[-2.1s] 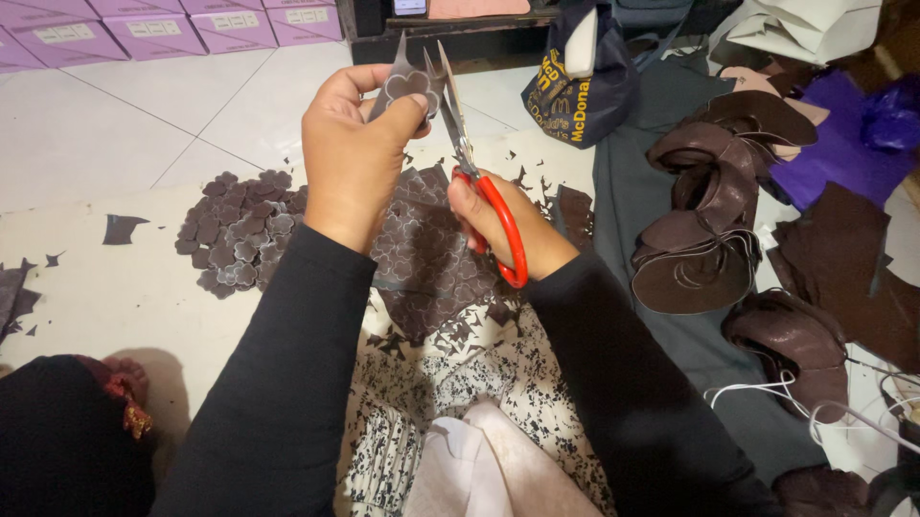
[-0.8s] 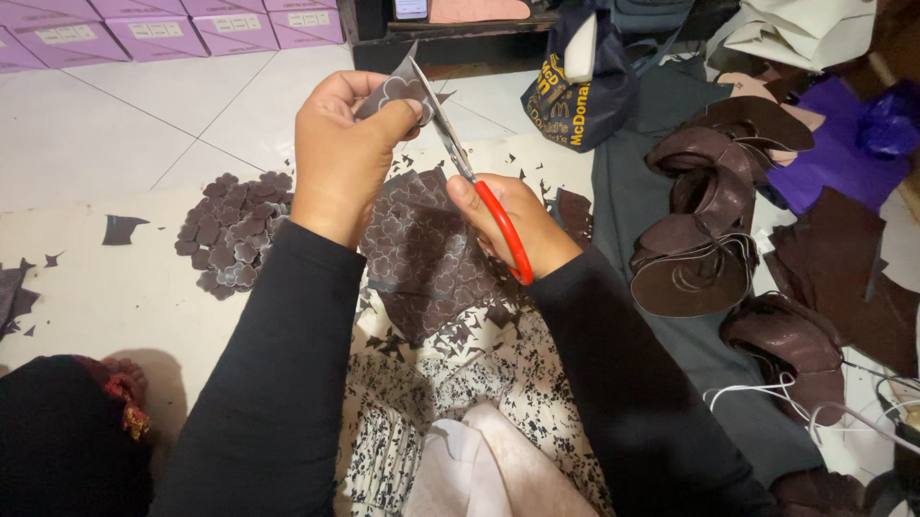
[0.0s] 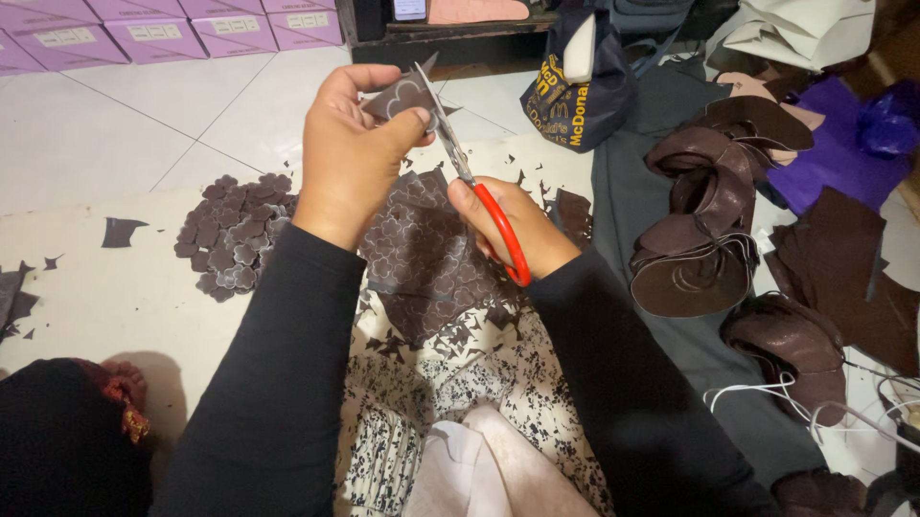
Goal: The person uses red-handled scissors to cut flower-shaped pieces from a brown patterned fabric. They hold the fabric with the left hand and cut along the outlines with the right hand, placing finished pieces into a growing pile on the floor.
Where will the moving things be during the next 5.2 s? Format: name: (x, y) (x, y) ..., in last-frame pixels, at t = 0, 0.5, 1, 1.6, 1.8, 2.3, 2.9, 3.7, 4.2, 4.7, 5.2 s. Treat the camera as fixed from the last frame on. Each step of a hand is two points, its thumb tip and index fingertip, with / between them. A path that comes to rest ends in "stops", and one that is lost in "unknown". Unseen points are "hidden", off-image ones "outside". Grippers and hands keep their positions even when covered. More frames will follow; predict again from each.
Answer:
brown fabric flower piece: (405, 102) (408, 102) (408, 108) (421, 108) (430, 106) (427, 101) (410, 98) (402, 104) (408, 107) stops
left hand: (421, 110)/(398, 72) (425, 115)/(398, 73) (417, 123)/(394, 84) (429, 119)/(420, 115) (435, 114)/(428, 119) (432, 109)/(422, 114) (410, 104)/(407, 109) (417, 107)/(409, 91) (424, 111)/(403, 85) (417, 123)/(402, 92) (420, 123)/(404, 94)
right hand: (454, 185)/(472, 223) (454, 180)/(466, 221) (455, 183)/(473, 222) (460, 180)/(467, 218) (463, 172)/(470, 215) (458, 167)/(471, 212) (461, 176)/(466, 221) (447, 195)/(466, 229) (451, 194)/(465, 231) (455, 189)/(460, 231) (459, 184)/(467, 229)

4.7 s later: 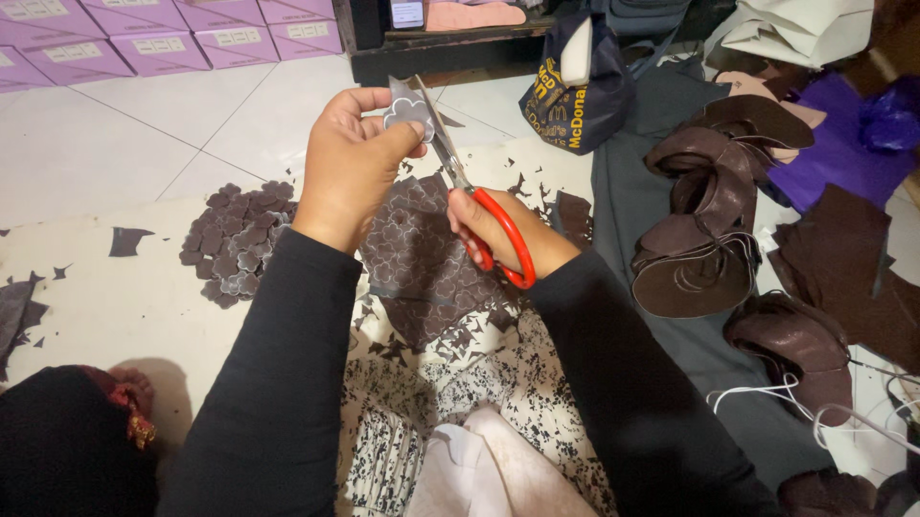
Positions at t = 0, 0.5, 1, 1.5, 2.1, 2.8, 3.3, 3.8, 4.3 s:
brown fabric flower piece: (408, 116) (410, 117) (405, 117) (407, 122) (402, 121) (411, 119) (418, 126) (419, 129) (429, 128)
left hand: (417, 128)/(401, 98) (419, 128)/(403, 100) (417, 126)/(399, 99) (421, 133)/(405, 111) (414, 131)/(392, 109) (417, 118)/(406, 111) (426, 129)/(417, 121) (432, 130)/(428, 124) (435, 123)/(428, 124)

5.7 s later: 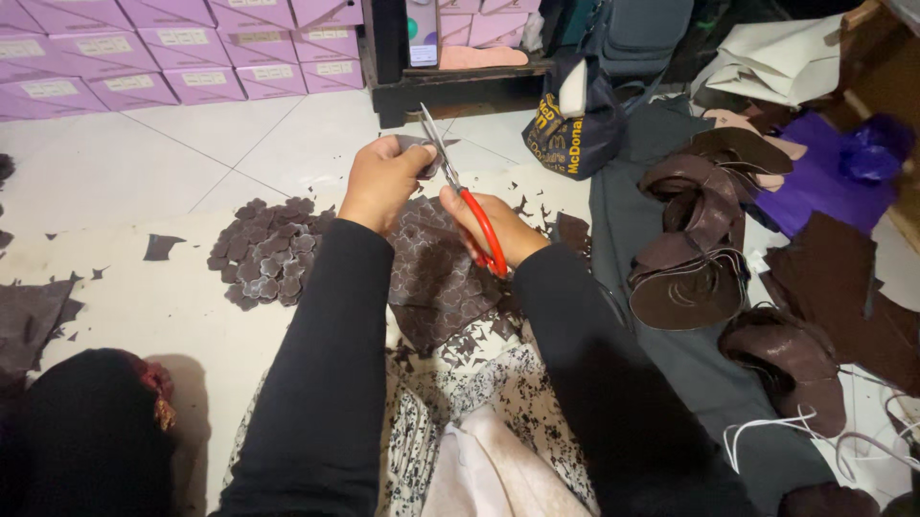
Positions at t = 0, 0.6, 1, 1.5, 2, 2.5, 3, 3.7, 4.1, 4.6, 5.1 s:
red-handled scissors: (459, 190) (467, 190) (465, 187) (489, 178) (469, 194) (463, 198) (459, 198) (460, 192) (460, 194) stops
brown fabric flower piece: (420, 154) (427, 146) (419, 140) (415, 146) (417, 137) (408, 127) (412, 128) (412, 123) (406, 122) (403, 127) (413, 133)
left hand: (445, 124)/(449, 132) (440, 121)/(447, 122) (430, 121)/(435, 123) (437, 146)/(428, 123) (424, 135)/(424, 135) (419, 123)/(414, 124) (427, 128)/(417, 127) (425, 121)/(415, 120) (420, 122)/(408, 119) (417, 129)/(407, 128) (427, 132)/(415, 132)
right hand: (432, 179)/(451, 224) (449, 182)/(446, 224) (442, 185)/(465, 222) (461, 171)/(459, 212) (445, 198)/(450, 230) (434, 204)/(453, 238) (434, 201)/(448, 235) (442, 185)/(452, 231) (442, 190)/(458, 232) stops

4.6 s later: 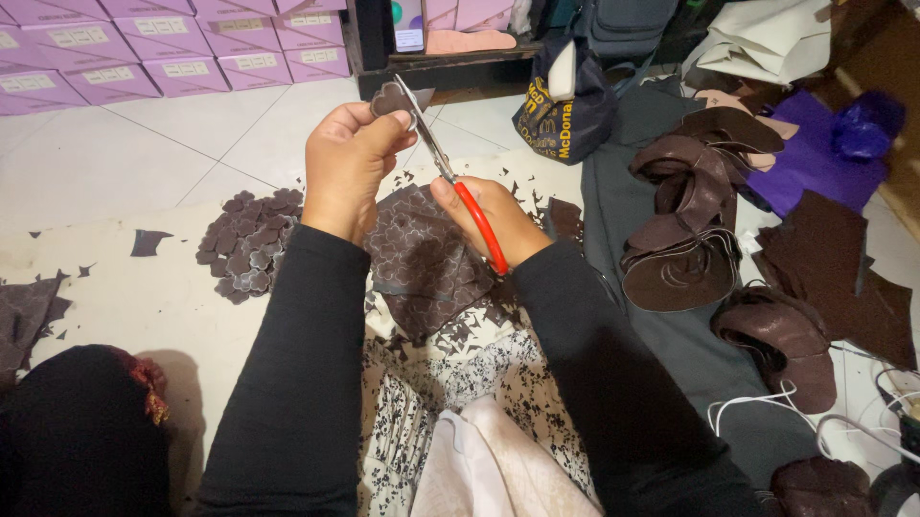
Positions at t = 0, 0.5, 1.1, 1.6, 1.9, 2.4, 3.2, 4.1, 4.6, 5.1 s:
brown fabric flower piece: (392, 103) (403, 109) (410, 118) (415, 119) (409, 122) (418, 136) (412, 131) (400, 130) (395, 138) (399, 142)
left hand: (407, 105)/(397, 104) (418, 108)/(405, 109) (418, 111)/(410, 105) (421, 108)/(410, 109) (414, 111)/(406, 105) (427, 118)/(414, 115) (422, 106)/(404, 106) (408, 107)/(390, 104) (409, 115)/(397, 111) (414, 121)/(401, 121)

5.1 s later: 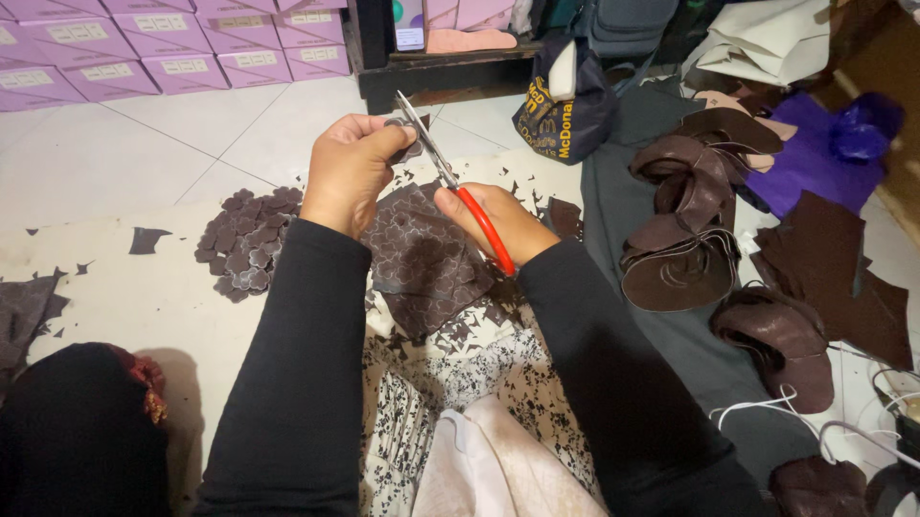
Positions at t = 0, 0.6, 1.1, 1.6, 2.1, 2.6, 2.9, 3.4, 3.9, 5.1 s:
red-handled scissors: (456, 187) (456, 188) (452, 185) (499, 154) (508, 163) (515, 174) (544, 172) (564, 175) (588, 181) (539, 184)
left hand: (416, 118)/(403, 118) (405, 123)/(393, 110) (411, 121)/(385, 105) (399, 139)/(400, 97) (424, 175)/(416, 168) (305, 218)/(313, 215) (246, 228)/(187, 237) (485, 351)/(462, 311) (513, 388)/(493, 340) (416, 259)/(393, 261)
right hand: (430, 187)/(455, 222) (431, 184)/(456, 226) (429, 180)/(451, 224) (478, 114)/(464, 177) (506, 136)/(484, 186) (504, 167)/(492, 211) (534, 165)/(522, 212) (553, 166)/(538, 219) (570, 174)/(551, 225) (517, 187)/(522, 241)

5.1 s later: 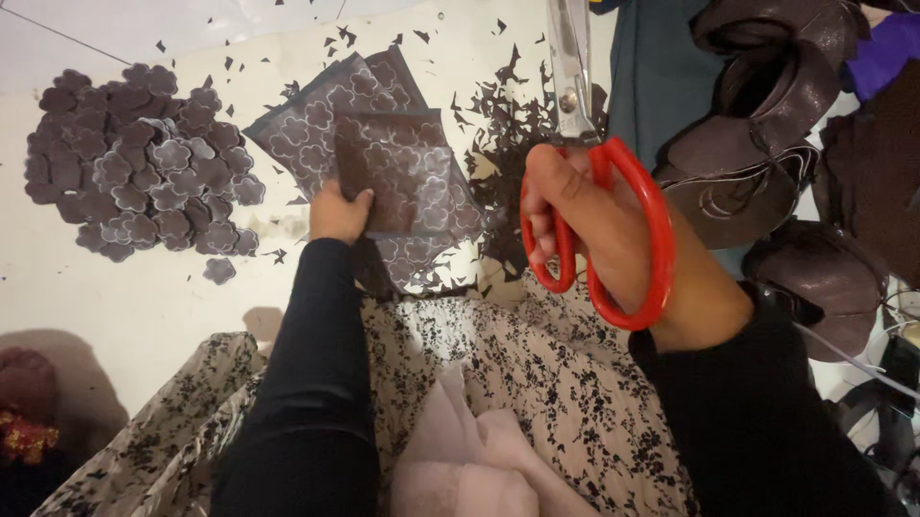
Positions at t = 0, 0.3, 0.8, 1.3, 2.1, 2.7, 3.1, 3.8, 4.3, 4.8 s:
red-handled scissors: (582, 145) (572, 134) (577, 127) (593, 144) (563, 141) (557, 143) (557, 148) (552, 155) (555, 158) (541, 153)
small brown fabric sheet with flower outlines: (394, 174) (480, 143) (503, 178) (388, 177) (385, 131) (361, 179) (361, 179) (361, 179) (361, 179) (381, 160)
left hand: (380, 172)/(350, 173) (510, 176)/(486, 187) (486, 192)/(486, 171) (371, 192)/(344, 177) (360, 131)/(348, 112) (426, 270)/(353, 253) (516, 289)/(435, 270) (450, 328)/(345, 336) (421, 202)/(370, 180) (366, 195)/(323, 171)
right hand: (545, 155)/(540, 233) (537, 140)/(529, 211) (542, 139)/(534, 212) (564, 161)/(550, 219) (525, 151)/(535, 213) (517, 162)/(531, 223) (517, 165)/(533, 224) (514, 180)/(529, 232) (519, 183)/(547, 236) (511, 182)/(535, 229)

